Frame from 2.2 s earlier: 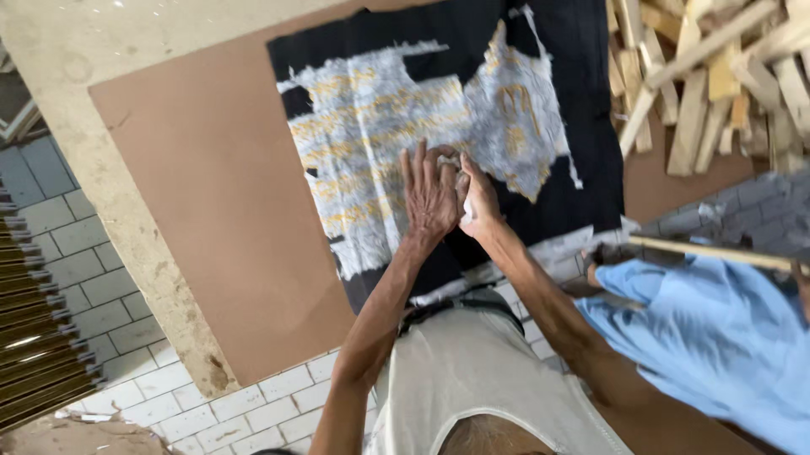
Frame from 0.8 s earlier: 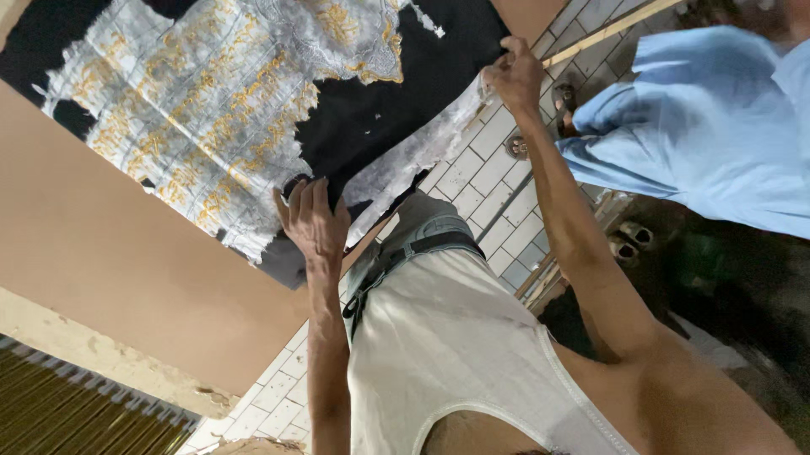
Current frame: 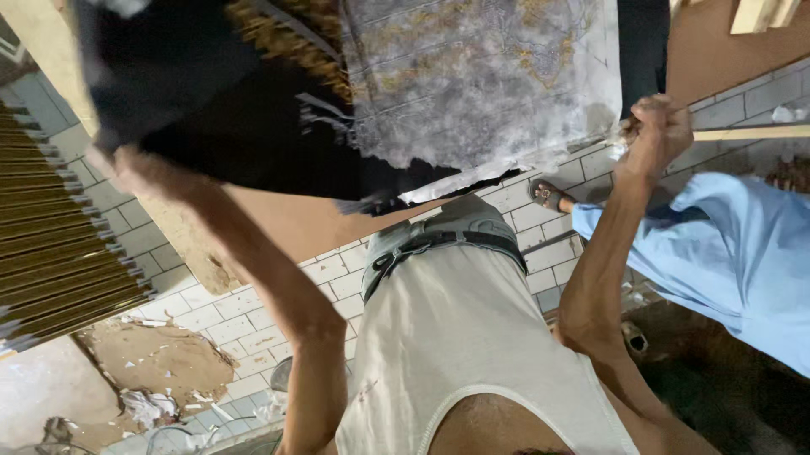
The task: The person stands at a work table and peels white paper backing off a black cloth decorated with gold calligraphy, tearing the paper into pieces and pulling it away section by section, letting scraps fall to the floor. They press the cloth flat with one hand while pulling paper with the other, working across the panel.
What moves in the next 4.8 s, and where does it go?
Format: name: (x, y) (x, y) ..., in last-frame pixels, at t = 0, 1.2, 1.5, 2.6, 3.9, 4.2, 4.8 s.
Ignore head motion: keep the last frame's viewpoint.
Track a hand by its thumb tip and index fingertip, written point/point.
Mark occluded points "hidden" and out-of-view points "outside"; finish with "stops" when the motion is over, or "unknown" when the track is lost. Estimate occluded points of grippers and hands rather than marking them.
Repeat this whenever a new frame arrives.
black cloth with gold calligraphy: (373, 82) (333, 90) stops
large torn piece of white backing paper: (557, 126) (487, 135) (490, 139) (516, 126) (552, 120) (539, 113) (523, 123)
left hand: (143, 130)/(138, 119) (391, 195)/(358, 117) (404, 191)/(370, 115) (404, 140)/(420, 103) (446, 134)/(427, 86) (447, 141)/(422, 85) (482, 159)/(471, 71)
right hand: (644, 107)/(654, 103) (444, 117)/(436, 112) (472, 123)/(471, 109) (466, 125)/(460, 101) (494, 72)/(493, 72) (560, 63)/(569, 59) (499, 52)/(508, 53)

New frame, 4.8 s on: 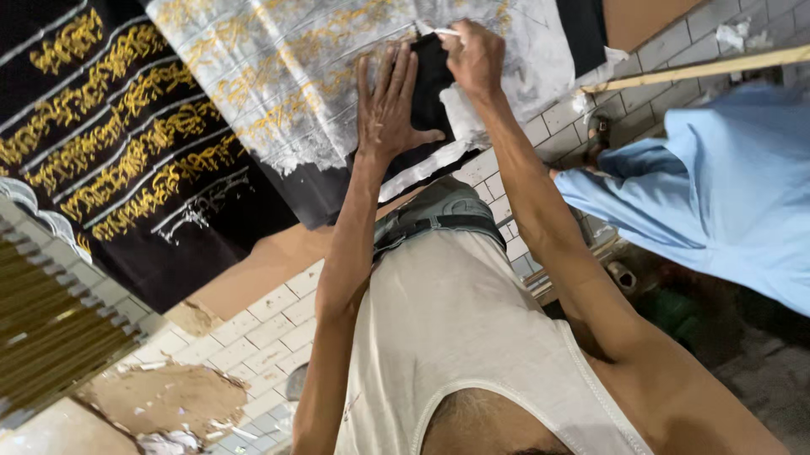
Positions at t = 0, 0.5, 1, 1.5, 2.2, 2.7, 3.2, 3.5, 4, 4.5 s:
large torn piece of white backing paper: (475, 95) (482, 99) (550, 63) (535, 74) (550, 64) (592, 40) (587, 8) (582, 20) (588, 10) (568, 26)
left hand: (441, 140)/(411, 52) (447, 115)/(422, 50) (455, 120)/(433, 51) (461, 123)/(438, 54) (464, 122)/(439, 55) (466, 123)/(442, 53) (464, 122)/(441, 53) (489, 123)/(482, 56) (491, 128)/(496, 67) (487, 100)/(483, 59)
right hand: (435, 27)/(445, 27) (487, 67)/(489, 47) (576, 49)/(590, 26) (496, 99)/(502, 67) (563, 31)/(561, 28) (546, 28)/(550, 33) outside (527, 66)/(537, 26) outside (550, 18)/(556, 2)

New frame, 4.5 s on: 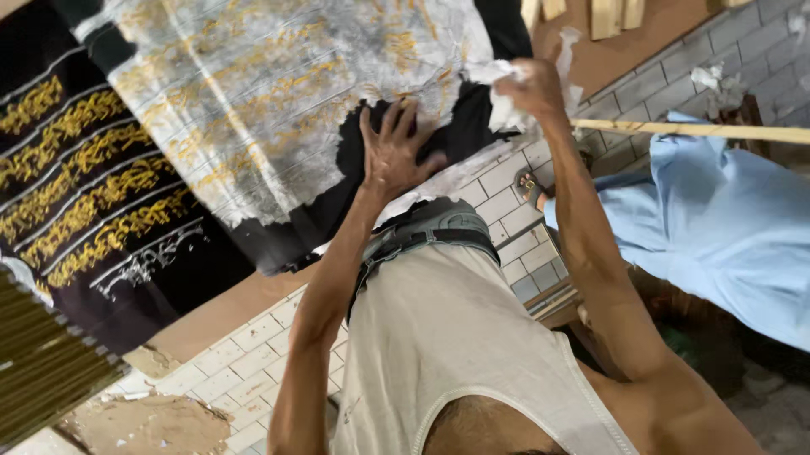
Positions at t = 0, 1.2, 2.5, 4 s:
large torn piece of white backing paper: (513, 88) (583, 165) hidden hidden
crumpled wad of white paper scraps: hidden hidden (497, 111) (366, 126)
left hand: (439, 154)/(434, 116) (501, 133)/(495, 63) (407, 140)/(403, 110) (384, 122)/(361, 93)
right hand: (494, 81)/(501, 66) (593, 158)/(586, 153) (505, 107)/(510, 111) (387, 106)/(384, 101)

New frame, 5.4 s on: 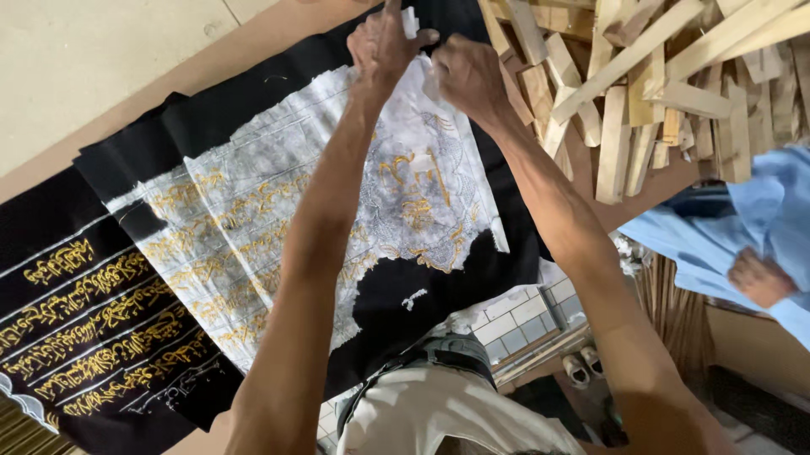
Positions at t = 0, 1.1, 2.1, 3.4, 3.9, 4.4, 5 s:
crumpled wad of white paper scraps: (408, 23) hidden (438, 128) (448, 165) (430, 198) (428, 302) (251, 248)
right hand: (435, 58)/(439, 64) (468, 142)/(469, 116) (459, 177)/(457, 170) (492, 231)/(489, 222) (479, 293)/(488, 281) (432, 286)/(429, 278) (369, 215)/(360, 206)

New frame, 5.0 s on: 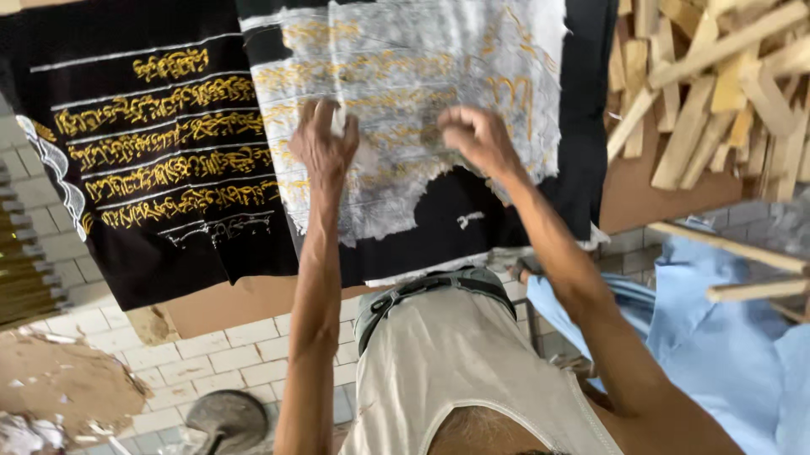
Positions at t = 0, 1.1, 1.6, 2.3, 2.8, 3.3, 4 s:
crumpled wad of white paper scraps: (339, 124) (374, 55) (373, 54) (374, 53) (437, 53) (435, 48) (432, 46)
left hand: (353, 115)/(342, 110) (411, 63)/(363, 7) (400, 47)/(357, 6) (397, 45)/(356, 7) (452, 46)/outside (462, 56)/(433, 2) (460, 55)/(432, 2)
right hand: (451, 134)/(444, 125) (392, 12)/(392, 18) (466, 3)/outside (477, 7)/(483, 2) (463, 13)/outside (453, 21)/(452, 18) (507, 24)/(512, 13)

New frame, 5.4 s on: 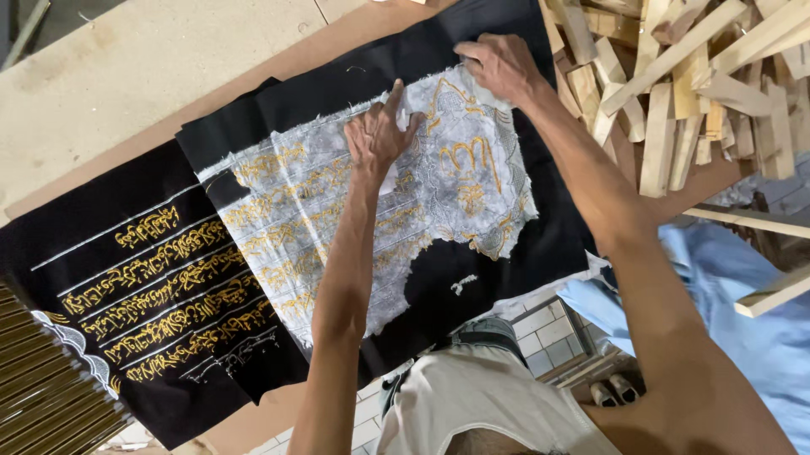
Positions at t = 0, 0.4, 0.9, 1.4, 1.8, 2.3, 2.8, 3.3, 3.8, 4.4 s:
crumpled wad of white paper scraps: (404, 120) (407, 120) (406, 120) (402, 125) (455, 186) (349, 186) hidden hidden hidden hidden
left hand: (421, 116)/(398, 81) (424, 117)/(400, 82) (424, 117)/(400, 83) (418, 115)/(399, 97) (473, 191)/(446, 165) (356, 171)/(348, 172) (412, 150)/(375, 81) (416, 147)/(376, 78) (417, 148)/(377, 79) (410, 175)/(372, 91)
right hand: (469, 58)/(463, 49) (508, 47)/(515, 52) (494, 47)/(494, 53) (524, 90)/(532, 84) (475, 170)/(469, 170) (432, 173)/(429, 161) (396, 120)/(394, 95) (422, 120)/(425, 113) (410, 125)/(415, 117) (406, 132)/(413, 128)

